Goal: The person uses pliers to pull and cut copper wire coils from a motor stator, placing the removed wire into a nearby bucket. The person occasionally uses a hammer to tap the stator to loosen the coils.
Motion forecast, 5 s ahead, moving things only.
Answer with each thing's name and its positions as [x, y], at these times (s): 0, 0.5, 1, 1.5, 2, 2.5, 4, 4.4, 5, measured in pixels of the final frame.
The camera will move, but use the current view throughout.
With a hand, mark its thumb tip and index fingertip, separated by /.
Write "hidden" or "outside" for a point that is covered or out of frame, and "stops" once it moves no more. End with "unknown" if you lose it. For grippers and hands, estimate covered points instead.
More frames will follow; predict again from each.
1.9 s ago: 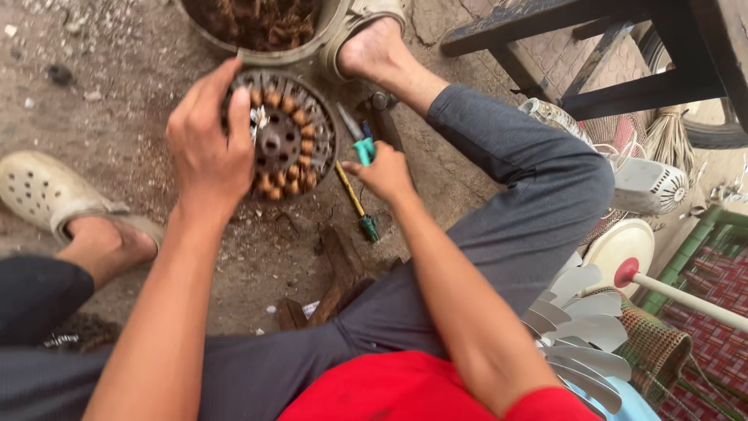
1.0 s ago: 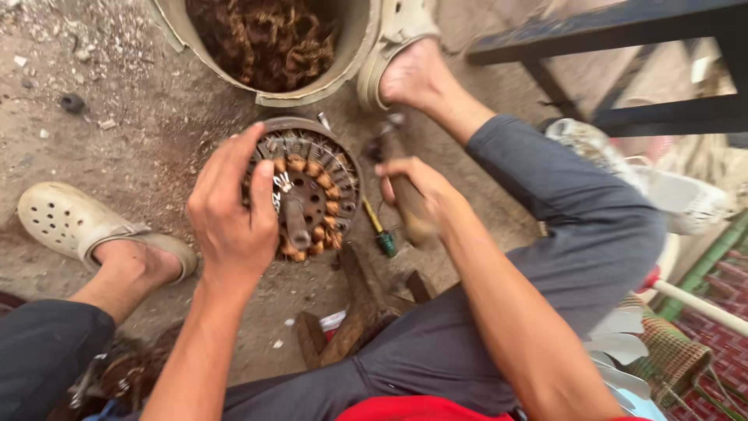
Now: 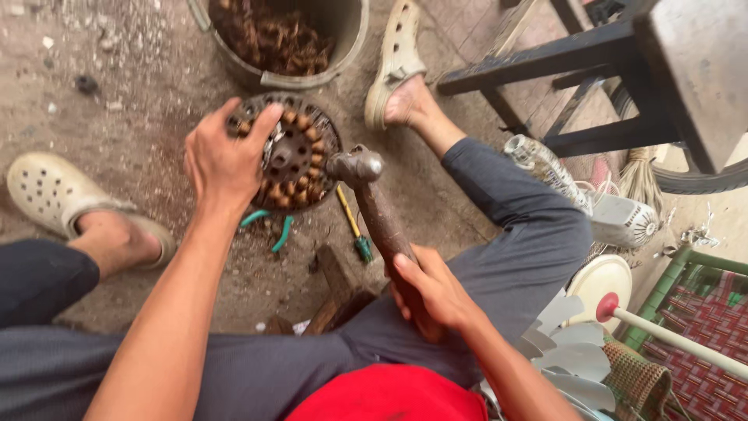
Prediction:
motor stator with copper coils and shaft: [284, 152] [289, 144] [290, 153] [288, 149] [293, 146] [287, 157] [296, 145] [361, 202] [374, 255]
wooden-handled hammer: [383, 228] [398, 217] [399, 233] [375, 252] [411, 251] [376, 266] [348, 201] hidden hidden
left hand: [279, 110]/[233, 101] [276, 110]/[234, 100] [280, 105]/[231, 95] [280, 102]/[234, 93] [284, 106]/[237, 98] [285, 108]/[238, 96] [308, 105]/[305, 138] [248, 72]/[269, 163] [215, 120]/[244, 228]
right hand: [405, 259]/[392, 276] [400, 254]/[383, 270] [403, 268]/[390, 282] [395, 273]/[383, 295] [403, 278]/[387, 294] [385, 279]/[374, 299] [358, 182]/[350, 171] [401, 239]/[395, 218] [390, 322]/[416, 265]

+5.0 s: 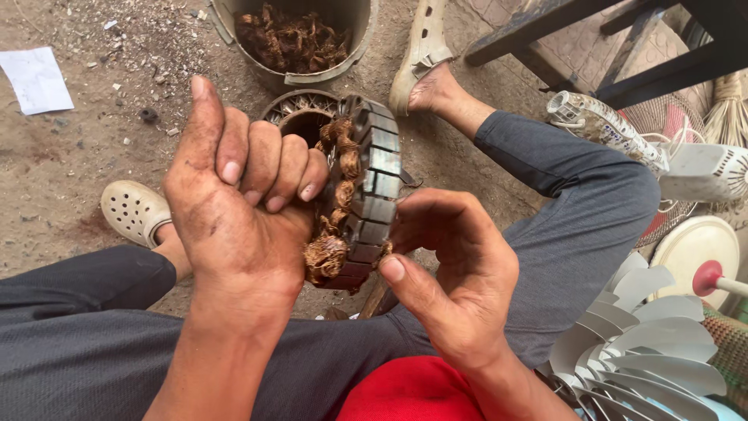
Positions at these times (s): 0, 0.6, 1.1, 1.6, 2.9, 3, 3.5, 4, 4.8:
motor stator with copper coils and shaft: [353, 193] [316, 181] [314, 177] [306, 176] [295, 170] [294, 172] [296, 163] [289, 156] [311, 132]
left hand: [179, 82]/[223, 177] [106, 104]/[195, 212] [125, 103]/[206, 210] [81, 142]/[181, 231] [77, 177]/[185, 246] [76, 179]/[183, 246] [136, 168]/[212, 237] [184, 133]/[236, 216] [298, 84]/[309, 133]
right hand: [383, 260]/[405, 202] [338, 234]/[346, 183] [348, 211]/[345, 182] [341, 222]/[369, 161] [316, 213]/[358, 179] [312, 215]/[356, 180] [347, 173]/[359, 185] [337, 174]/[340, 174] [376, 179]/[377, 187]

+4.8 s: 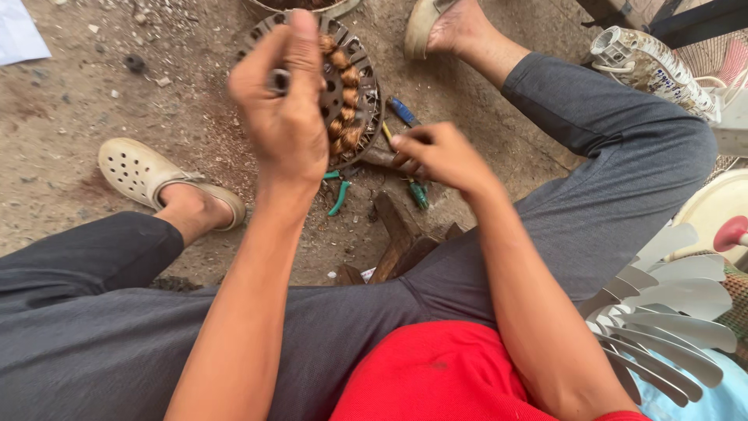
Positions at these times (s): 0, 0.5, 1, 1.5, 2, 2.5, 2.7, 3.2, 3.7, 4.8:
motor stator with copper coils and shaft: [321, 91] [321, 73] [312, 97] [198, 102] [220, 49] [228, 71] [227, 62] [215, 79] [200, 96] [195, 94]
teal-handled pliers: [339, 189] [339, 189] [339, 189] [339, 189] [339, 189] [351, 182] [339, 180] [332, 173] [333, 166] [278, 123]
stack of round metal stator rings: [374, 111] [374, 111] [262, 37] [221, 83] [281, 114] [275, 91] [266, 86] [267, 120] stops
left hand: [307, 35]/[320, 96] [183, 52]/[188, 53] [270, 77]/[253, 62] [123, 87]/[157, 84] [162, 21]/[138, 10] [209, 24]/[188, 25] [210, 15]/[185, 15] [193, 23]/[173, 27] [171, 26]/[157, 38] [167, 20]/[152, 31]
right hand: [391, 143]/[392, 150] [396, 114]/[389, 120] [325, 8]/[306, 24] [209, 6]/[204, 26] [355, 172]/[354, 182] [346, 194]/[351, 200] [335, 187]/[341, 192] [337, 177]/[337, 182] [324, 169]/[328, 176] [317, 141]/[329, 123]

